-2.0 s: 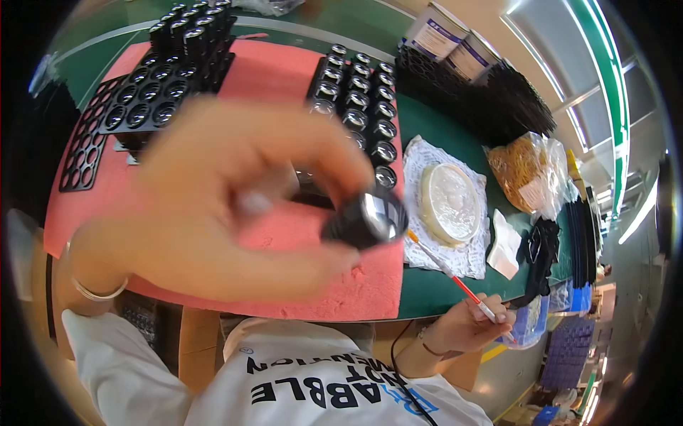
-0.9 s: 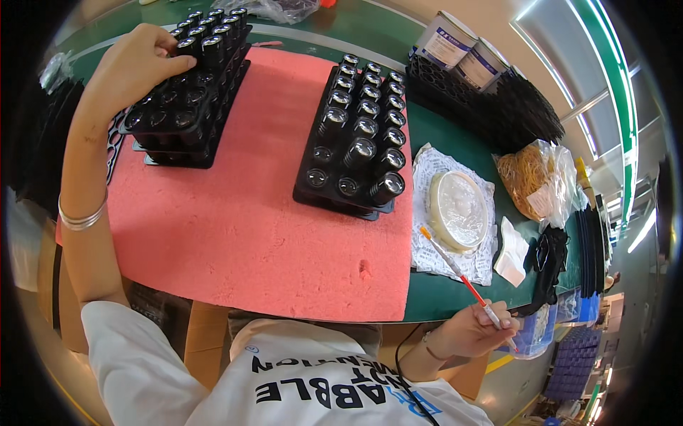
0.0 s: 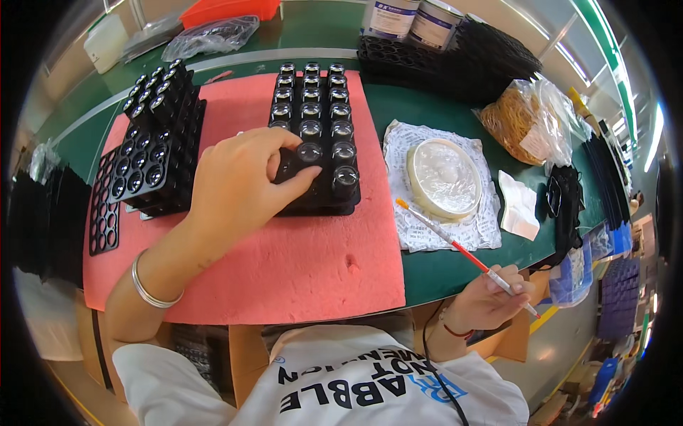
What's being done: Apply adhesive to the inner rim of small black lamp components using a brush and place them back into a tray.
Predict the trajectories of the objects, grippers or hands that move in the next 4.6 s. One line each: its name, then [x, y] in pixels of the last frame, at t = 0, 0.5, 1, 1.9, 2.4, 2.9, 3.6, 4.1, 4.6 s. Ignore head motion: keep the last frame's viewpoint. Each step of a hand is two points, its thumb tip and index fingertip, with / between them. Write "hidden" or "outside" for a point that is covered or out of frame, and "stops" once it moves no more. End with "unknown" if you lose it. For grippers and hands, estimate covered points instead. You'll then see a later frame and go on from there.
red-handled paintbrush: [465, 253] [498, 236] [490, 233] [441, 271] [448, 272] [450, 283] [442, 276] [453, 273] [457, 262]
black cylindrical lamp component: [307, 158] [319, 254] [322, 256] [336, 248] [340, 252] [337, 249] [339, 249] [278, 202] [122, 127]
left hand: [302, 175]/[288, 149] [312, 266]/[313, 239] [321, 269]/[327, 241] [332, 277]/[329, 251] [324, 276]/[339, 249] [337, 277]/[328, 251] [338, 271]/[335, 249] [267, 243]/[261, 189] [128, 133]/[125, 131]
right hand: [530, 300]/[514, 294] [539, 288]/[525, 270] [549, 275]/[530, 264] [527, 285]/[505, 285] [527, 285]/[508, 287] [531, 292]/[513, 293] [524, 297]/[503, 292] [530, 300]/[510, 300] [529, 296]/[510, 297]

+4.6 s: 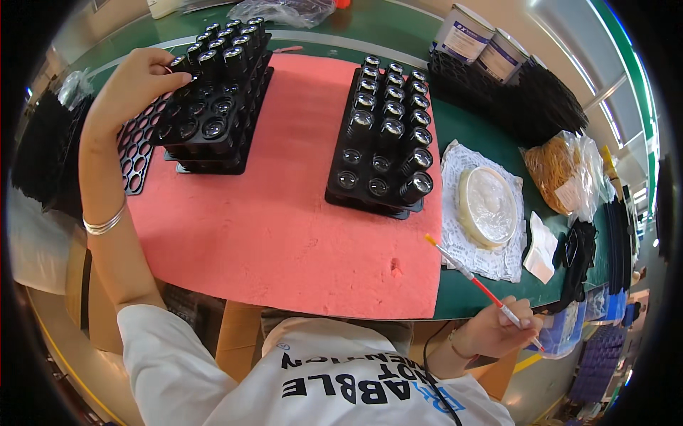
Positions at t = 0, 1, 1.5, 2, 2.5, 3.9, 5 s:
red-handled paintbrush: [481, 288] [477, 291] [522, 279] [489, 279] [462, 288] [478, 288] [528, 276]
black cylindrical lamp component: [180, 68] hidden hidden hidden [195, 69] hidden hidden
black cylindrical lamp component: [361, 124] [354, 127] [363, 244] [379, 235] [383, 240] [213, 75] hidden
black cylindrical lamp component: [416, 186] [416, 186] [416, 186] [416, 186] [416, 186] [416, 186] [392, 179]
left hand: [182, 78]/[177, 76] [347, 139]/[336, 114] [343, 256]/[360, 231] [368, 258]/[367, 229] [372, 267]/[372, 237] [209, 77]/[196, 65] [404, 202]/[395, 172]
right hand: [537, 332]/[520, 329] [534, 339]/[517, 327] [547, 317]/[534, 302] [547, 322]/[535, 315] [535, 324]/[517, 314] [538, 329]/[521, 323] [549, 338]/[542, 311]

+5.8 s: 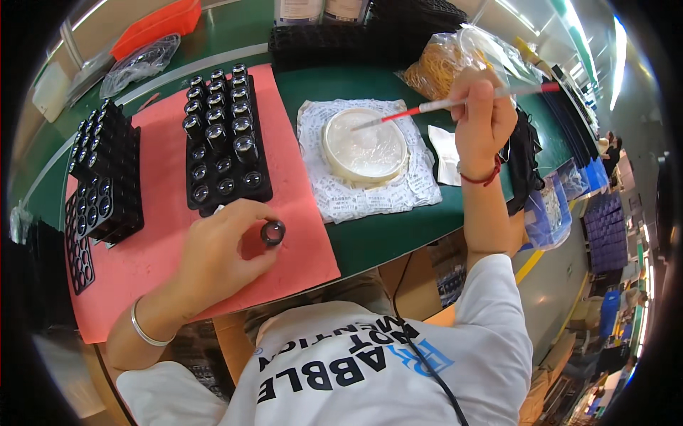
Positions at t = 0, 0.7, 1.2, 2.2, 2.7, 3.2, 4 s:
red-handled paintbrush: [448, 103] [437, 119] [420, 95] [405, 100] [397, 94] [399, 93] [410, 103]
black cylindrical lamp component: [272, 233] [277, 238] [278, 229] [271, 224] [261, 214] [259, 220] [254, 214]
left hand: [267, 249]/[269, 222] [270, 252]/[275, 224] [278, 252]/[269, 226] [277, 246]/[268, 225] [268, 232]/[261, 218] [268, 238]/[253, 227] [267, 233]/[254, 221]
right hand: [481, 87]/[459, 93] [490, 86]/[468, 107] [479, 69]/[467, 80] [455, 71]/[448, 86] [452, 71]/[442, 82] [447, 77]/[441, 97] [453, 77]/[443, 95]

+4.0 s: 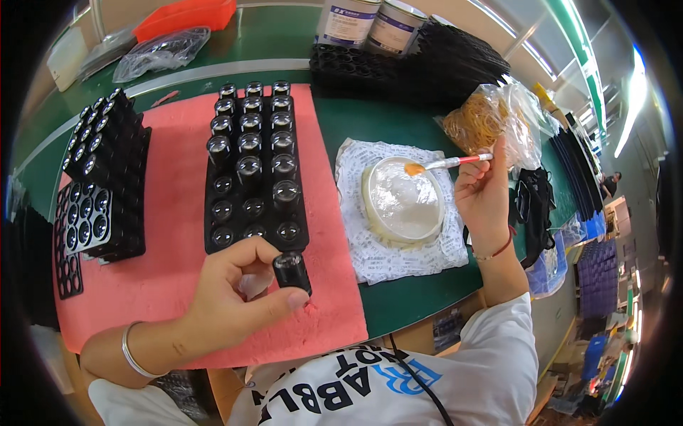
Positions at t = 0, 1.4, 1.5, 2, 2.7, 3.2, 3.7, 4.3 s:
red-handled paintbrush: [457, 161] [418, 225] [418, 223] [433, 216] [426, 228] [441, 221] [423, 239] [426, 224]
black cylindrical lamp component: [291, 274] [289, 256] [289, 255] [294, 256] [294, 256] [296, 256] [294, 258] [300, 256]
left hand: [306, 297]/[288, 279] [300, 287]/[276, 267] [298, 285]/[279, 263] [300, 286]/[282, 263] [302, 286]/[282, 265] [296, 284]/[290, 257] [303, 292]/[285, 266] [294, 284]/[295, 254]
right hand: [503, 142]/[492, 159] [519, 198]/[492, 202] [520, 198]/[493, 203] [528, 190]/[504, 197] [527, 207]/[500, 207] [536, 195]/[513, 198] [528, 218]/[506, 213] [523, 198]/[500, 202]

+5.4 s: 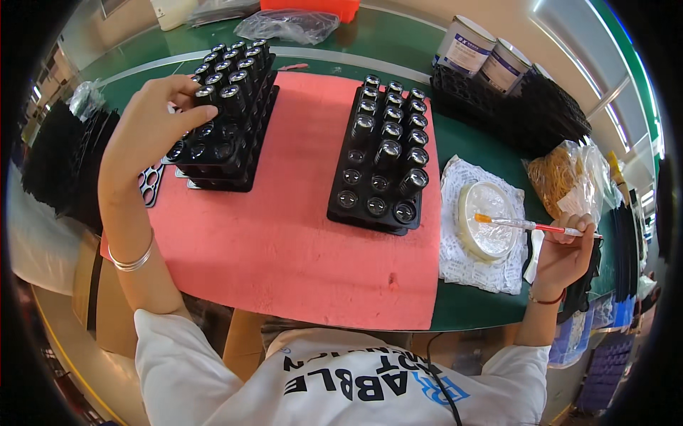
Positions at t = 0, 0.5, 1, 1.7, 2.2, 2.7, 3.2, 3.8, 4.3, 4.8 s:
red-handled paintbrush: [538, 227] [542, 221] [561, 259] [552, 225] [539, 205] [508, 253] [510, 244] [522, 237] [507, 245] [510, 243]
black cylindrical lamp component: [205, 99] hidden hidden hidden hidden [229, 101] stops
black cylindrical lamp component: [388, 154] [388, 154] [383, 149] [388, 245] [400, 261] [412, 241] [414, 239] stops
left hand: [203, 108]/[192, 97] [204, 95]/[182, 96] [374, 164]/[364, 139] [371, 256]/[397, 225] [390, 277]/[400, 249] [416, 269]/[404, 246] [415, 265]/[412, 242] [413, 259]/[414, 236] [418, 260]/[404, 240] [413, 253]/[416, 233]
right hand: [593, 223]/[581, 231] [609, 252]/[592, 246] [604, 303]/[588, 275] [591, 222]/[572, 223] [602, 211]/[589, 209] [594, 251]/[571, 247] [591, 246]/[569, 244] [593, 247]/[581, 243] [584, 254]/[572, 246] [582, 252]/[572, 247]

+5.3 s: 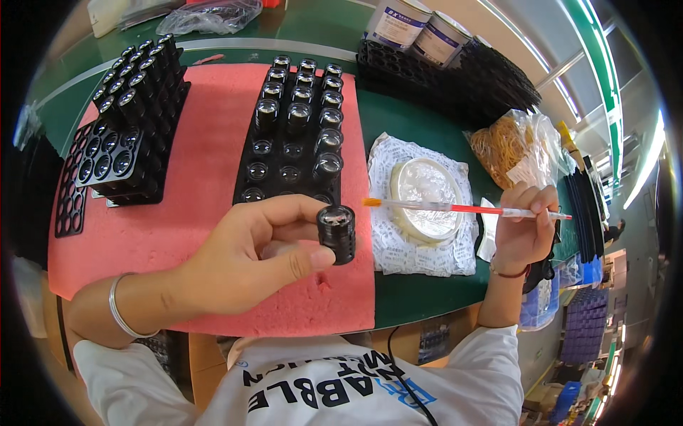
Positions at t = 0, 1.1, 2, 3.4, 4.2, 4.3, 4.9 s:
red-handled paintbrush: [465, 209] [486, 165] [513, 201] [481, 190] [457, 219] [458, 218] [471, 199]
black cylindrical lamp component: [337, 232] [89, 118] hidden hidden [97, 117] stops
black cylindrical lamp component: [327, 167] [327, 167] [333, 220] [328, 217] [339, 229] [341, 227] [332, 233]
left hand: [329, 255]/[339, 222] [75, 130]/[63, 130] [312, 232]/[329, 205] [332, 247]/[323, 209] [343, 262]/[337, 224] [339, 260]/[339, 222] [322, 262]/[317, 211]
right hand: [548, 213]/[535, 209] [563, 202]/[547, 191] [564, 229]/[546, 214] [562, 198]/[551, 198] [550, 214]/[527, 212] [549, 211]/[527, 209] [555, 203]/[536, 201]

